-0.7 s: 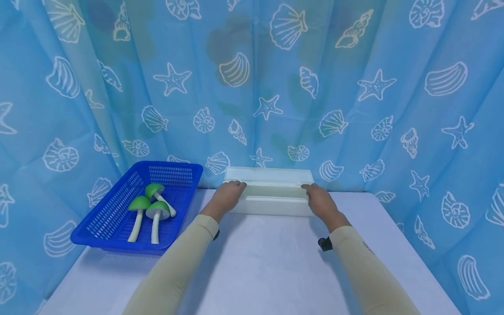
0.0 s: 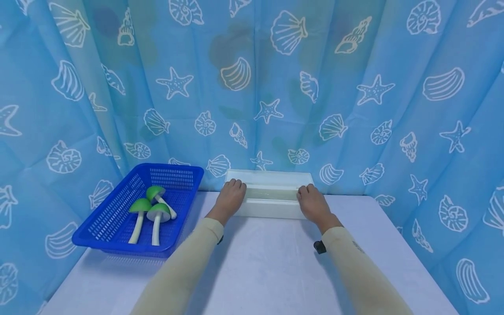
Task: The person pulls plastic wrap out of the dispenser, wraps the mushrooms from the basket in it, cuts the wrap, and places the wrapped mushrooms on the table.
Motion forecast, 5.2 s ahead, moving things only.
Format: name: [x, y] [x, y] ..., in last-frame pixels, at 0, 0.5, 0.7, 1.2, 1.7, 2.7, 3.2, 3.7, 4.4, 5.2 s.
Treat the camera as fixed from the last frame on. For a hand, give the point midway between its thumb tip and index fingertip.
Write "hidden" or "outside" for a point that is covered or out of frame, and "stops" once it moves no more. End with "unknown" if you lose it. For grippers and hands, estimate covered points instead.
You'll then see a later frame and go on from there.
clear plastic wrap sheet: hidden hidden [272, 191] [272, 190] [270, 190] [270, 189] [271, 186] [270, 184] stops
left hand: [245, 188] [247, 186] [246, 185] [247, 184] [244, 185] [245, 184] [245, 179] [244, 175] [242, 172] [241, 170]
right hand: [302, 191] [305, 188] [304, 189] [299, 189] [299, 191] [300, 187] [300, 181] [301, 176] [300, 176] [304, 175]

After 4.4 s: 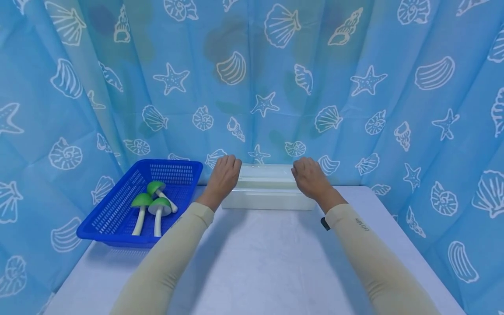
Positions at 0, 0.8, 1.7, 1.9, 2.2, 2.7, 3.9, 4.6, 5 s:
clear plastic wrap sheet: [267, 174] [268, 173] [268, 167] [268, 167] [272, 168] [277, 165] [269, 155] [269, 151] [270, 151]
left hand: [240, 166] [239, 164] [239, 150] [239, 148] [245, 149] [255, 141] [238, 128] [238, 118] [236, 116]
right hand: [297, 168] [301, 167] [303, 150] [303, 151] [308, 157] [316, 153] [306, 126] [310, 114] [310, 112]

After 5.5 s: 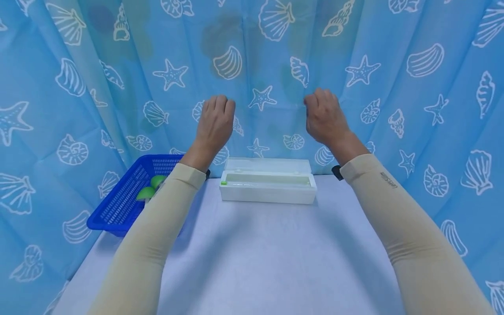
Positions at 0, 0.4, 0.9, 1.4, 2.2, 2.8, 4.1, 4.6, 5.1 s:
clear plastic wrap sheet: [269, 142] [270, 154] [276, 166] [275, 193] [272, 225] [272, 230] stops
left hand: [235, 109] [236, 132] [245, 156] [247, 208] [244, 275] [236, 285] [227, 180] stops
right hand: [309, 105] [313, 128] [326, 149] [320, 206] [306, 278] [313, 288] [316, 180] [315, 176] [315, 175]

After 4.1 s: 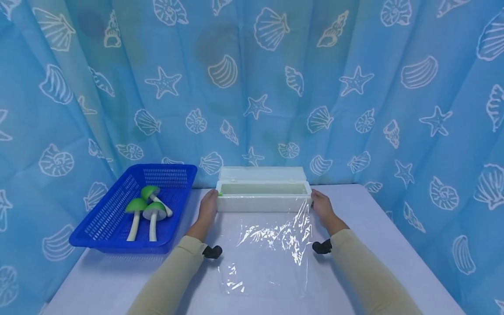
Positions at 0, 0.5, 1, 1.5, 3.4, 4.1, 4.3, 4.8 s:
green-capped toy mushroom: [135, 216] [135, 216] [135, 216] [135, 216] [135, 216] [138, 210] [138, 206] [142, 186]
left hand: [221, 189] [221, 187] [218, 186] [211, 163] [137, 214] [148, 214] [148, 210] [151, 189]

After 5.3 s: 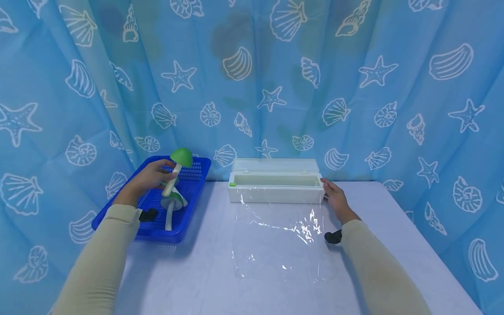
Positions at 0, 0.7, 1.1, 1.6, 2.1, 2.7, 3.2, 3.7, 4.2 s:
green-capped toy mushroom: [176, 170] [210, 176] [234, 190] [256, 211] [268, 221] [284, 239] [289, 247] stops
left hand: [184, 171] [217, 177] [239, 190] [260, 209] [270, 221] [283, 238] [289, 246] [287, 247] [274, 246]
right hand: [324, 180] [325, 180] [324, 180] [324, 180] [325, 180] [325, 180] [325, 180] [325, 180] [335, 190]

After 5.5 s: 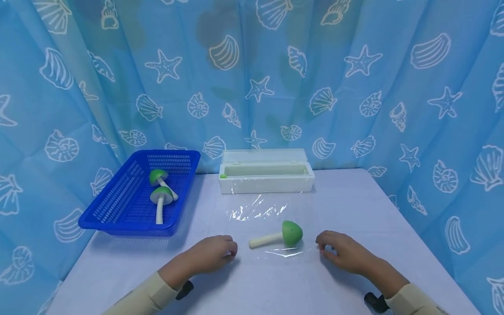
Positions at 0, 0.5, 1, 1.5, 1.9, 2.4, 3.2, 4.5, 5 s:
clear plastic wrap sheet: [271, 221] [270, 218] [269, 214] [267, 211] [267, 211] [266, 210] [266, 204] [265, 193] [265, 192]
green-capped toy mushroom: [280, 236] [278, 233] [276, 229] [273, 223] [273, 223] [274, 223] [272, 216] [266, 194] [268, 195]
left hand: [239, 255] [237, 245] [237, 228] [234, 222] [237, 225] [241, 229] [236, 213] [237, 196] [238, 197]
right hand: [320, 247] [317, 238] [313, 223] [307, 214] [304, 217] [300, 228] [300, 212] [296, 195] [298, 192]

